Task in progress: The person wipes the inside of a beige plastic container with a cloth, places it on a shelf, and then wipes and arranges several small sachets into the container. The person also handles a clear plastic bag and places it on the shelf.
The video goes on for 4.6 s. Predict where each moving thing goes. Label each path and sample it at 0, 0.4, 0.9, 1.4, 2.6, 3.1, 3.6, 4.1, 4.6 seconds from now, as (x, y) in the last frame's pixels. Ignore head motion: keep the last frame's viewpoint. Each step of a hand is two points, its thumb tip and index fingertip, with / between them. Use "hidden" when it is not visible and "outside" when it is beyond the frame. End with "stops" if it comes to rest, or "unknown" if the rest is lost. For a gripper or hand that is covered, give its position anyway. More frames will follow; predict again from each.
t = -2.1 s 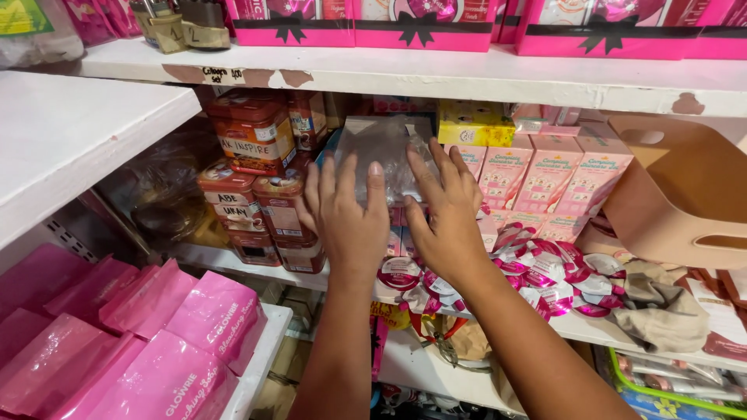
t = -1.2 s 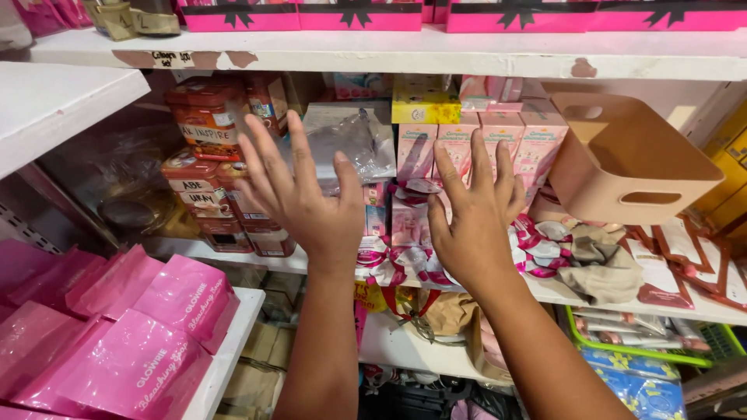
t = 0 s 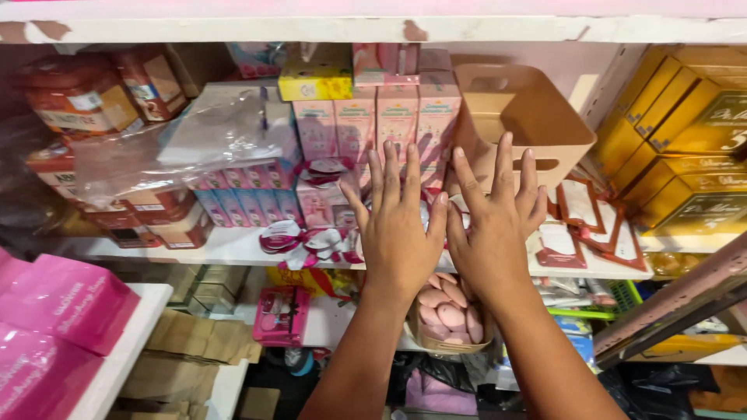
beige cloth: (505, 227) (505, 227) (505, 227) (522, 213) (605, 222) (638, 201) (624, 218) (591, 238) (610, 228)
red spouted sachet with white label: (558, 241) (558, 241) (558, 241) (558, 241) (556, 203) (596, 177) (610, 197) (553, 247) (484, 251)
left hand: (444, 198)/(409, 146) (535, 222)/(501, 175) (548, 254)/(530, 200) (549, 240)/(543, 205) (581, 206)/(567, 187) (599, 200)/(594, 188) (644, 248)/(654, 223) (560, 262)/(540, 246) (483, 264)/(477, 246)
right hand: (446, 208)/(453, 154) (536, 225)/(549, 179) (561, 254)/(566, 196) (615, 213)/(614, 188) (646, 187)/(627, 186) (683, 178)/(686, 167) (640, 190)/(631, 166) (583, 226)/(581, 204) (640, 228)/(676, 202)

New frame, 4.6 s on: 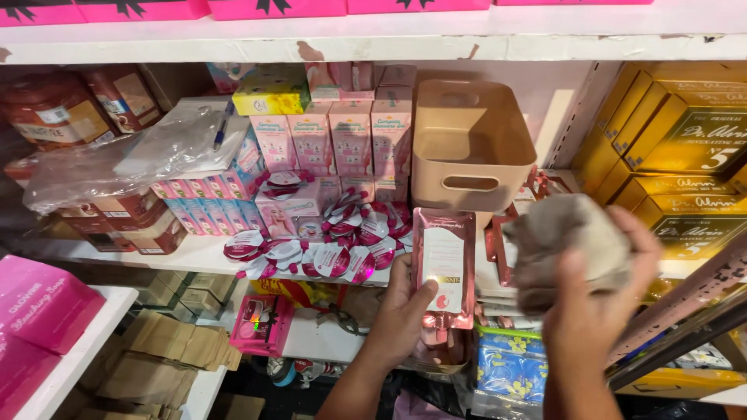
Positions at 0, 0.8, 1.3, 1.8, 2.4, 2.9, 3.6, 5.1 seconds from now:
beige cloth: (566, 249) (454, 302) (455, 293) (495, 227) (479, 235) (427, 248) (413, 264) (465, 192)
red spouted sachet with white label: (444, 268) (400, 303) (407, 264) (418, 270) (410, 284) (415, 286) (393, 257) (420, 265)
left hand: (433, 281)/(431, 262) (381, 256)/(405, 260) (381, 234)/(416, 216) (389, 240)/(415, 232) (380, 235)/(421, 231) (387, 229)/(420, 220) (361, 215)/(396, 205) (386, 211)/(425, 207)
right hand: (565, 248)/(609, 222) (430, 305)/(432, 247) (438, 276)/(451, 250) (465, 252)/(504, 203) (474, 254)/(475, 220) (421, 269)/(425, 235) (412, 297)/(410, 258) (455, 227)/(449, 186)

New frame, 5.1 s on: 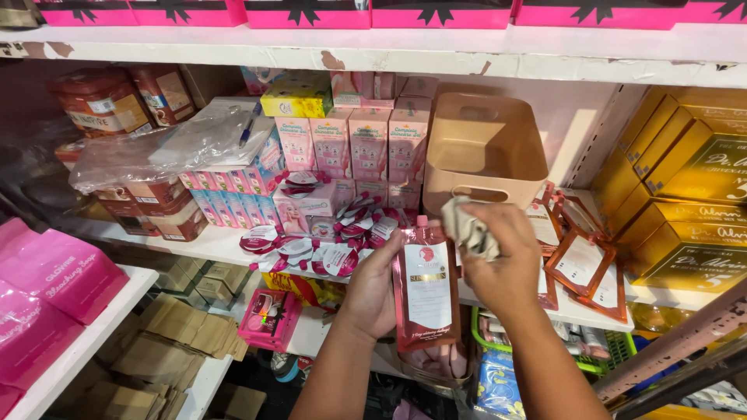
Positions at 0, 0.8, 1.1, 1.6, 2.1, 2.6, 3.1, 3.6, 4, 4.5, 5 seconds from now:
beige cloth: (469, 229) (521, 271) (563, 273) (551, 255) (480, 244) (470, 246) (529, 296) stops
red spouted sachet with white label: (426, 286) (442, 295) (472, 296) (460, 279) (440, 284) (425, 278) (435, 266) (504, 236) (566, 189) (581, 161) (530, 177)
beige plastic container: (484, 157) (484, 157) (484, 157) (484, 157) (484, 157) (484, 157) (484, 157) (484, 157) (484, 157) (499, 161) (495, 189)
left hand: (396, 230)/(436, 228) (430, 230)/(463, 228) (473, 243)/(485, 237) (462, 243)/(467, 242) (440, 248)/(443, 242) (431, 253)/(430, 241) (441, 237)/(431, 230) (500, 194)/(493, 191) (494, 183)/(487, 182) (477, 206)/(469, 181) (466, 254)/(456, 238)
right hand: (464, 252)/(461, 210) (465, 286)/(476, 248) (478, 298)/(494, 260) (507, 267)/(516, 238) (454, 263)/(475, 229) (458, 257)/(488, 233) (488, 244)/(486, 236) (518, 215)/(518, 201) (595, 182)/(607, 177) (614, 169)/(632, 164) (557, 187)/(561, 187)

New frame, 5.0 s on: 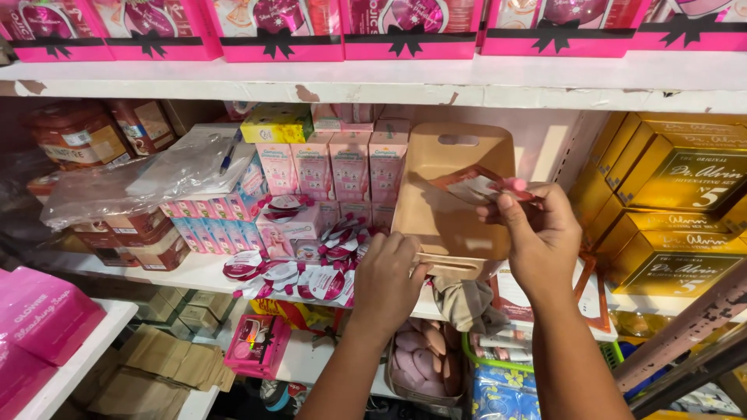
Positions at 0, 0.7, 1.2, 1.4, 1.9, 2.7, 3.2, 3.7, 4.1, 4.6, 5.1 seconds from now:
red spouted sachet with white label: (481, 189) (469, 183) (467, 175) (461, 163) (446, 223) (446, 254) (447, 233) (441, 230) (449, 191) (443, 173) (457, 172)
beige plastic container: (454, 201) (465, 226) (467, 217) (467, 219) (467, 212) (469, 199) (469, 193) (467, 189) (461, 166) (456, 162) (453, 162)
left hand: (428, 266)/(416, 251) (431, 302)/(417, 287) (441, 305)/(420, 290) (445, 309)/(422, 287) (449, 286)/(416, 244) (451, 265)/(427, 243) (452, 256)/(419, 216) (450, 249)/(425, 213) (452, 214)/(424, 177) (444, 186)/(412, 151) (453, 203)/(402, 173)
right hand: (506, 198)/(510, 197) (488, 184)/(485, 181) (489, 166)/(487, 162) (487, 157)/(481, 158) (479, 199)/(470, 210) (485, 255)/(476, 249) (471, 236)/(464, 233) (467, 233)/(468, 227) (470, 209)/(481, 177) (462, 190)/(472, 169) (477, 200)/(496, 152)

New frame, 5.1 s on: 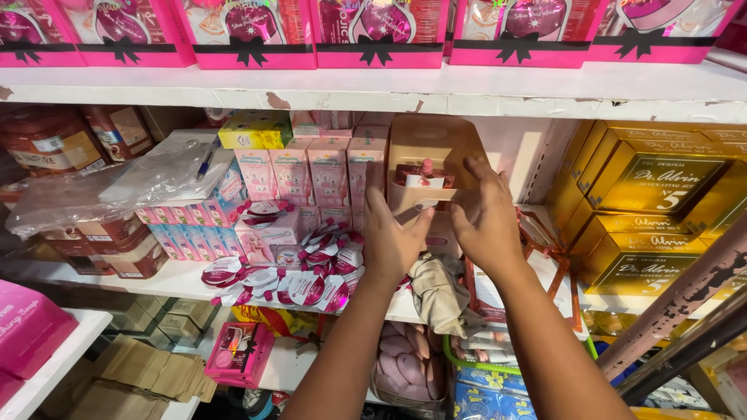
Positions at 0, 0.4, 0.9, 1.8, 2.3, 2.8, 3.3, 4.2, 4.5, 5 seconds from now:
beige cloth: (440, 294) (440, 294) (440, 294) (440, 294) (454, 285) (551, 258) (571, 241) (593, 254) (589, 277) (556, 287)
red spouted sachet with white label: (486, 289) (486, 289) (486, 289) (486, 289) (486, 289) (486, 289) (512, 262) (521, 249) (519, 291) (494, 344)
beige plastic container: (434, 170) (436, 173) (455, 181) stops
left hand: (431, 212)/(383, 182) (437, 229)/(387, 177) (433, 275)/(407, 220) (431, 319)/(420, 254) (432, 313)/(433, 253) (464, 290)/(456, 257) (528, 268)/(504, 244) (514, 266)/(504, 260) (514, 300)/(512, 291) (487, 324)/(495, 299)
right hand: (454, 208)/(471, 163) (453, 227)/(475, 175) (439, 281)/(452, 225) (435, 323)/(437, 271) (436, 316)/(439, 258) (531, 277)/(540, 240) (547, 261)/(564, 231) (572, 256)/(585, 229) (559, 305)/(581, 258) (532, 302)/(545, 265)

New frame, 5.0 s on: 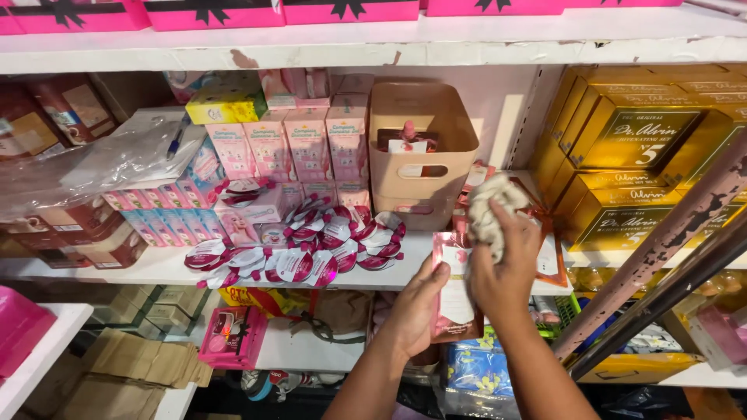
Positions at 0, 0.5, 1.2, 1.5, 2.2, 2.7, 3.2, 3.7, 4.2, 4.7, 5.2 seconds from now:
beige cloth: (494, 212) (449, 233) (435, 246) (440, 214) (423, 227) (455, 225) (420, 276) (422, 256) (479, 225) (446, 201) (395, 236)
red spouted sachet with white label: (454, 286) (421, 283) (422, 301) (423, 309) (402, 293) (435, 287) (387, 258) (398, 263) (391, 258) (409, 279) (421, 242)
left hand: (445, 266)/(455, 244) (413, 260)/(427, 242) (401, 249)/(435, 241) (417, 256)/(435, 235) (392, 255)/(416, 246) (418, 261)/(431, 259) (368, 240)/(393, 240) (374, 242)/(396, 243) (356, 241)/(371, 239) (385, 250)/(404, 239) (380, 244)/(406, 234)
right hand: (485, 241)/(494, 202) (449, 272)/(455, 233) (426, 303)/(431, 257) (435, 264)/(433, 223) (416, 273)/(414, 233) (485, 227)/(464, 217) (419, 297)/(429, 265) (416, 269)/(423, 243) (474, 244)/(496, 214) (430, 244)/(441, 209) (395, 282)/(399, 242)

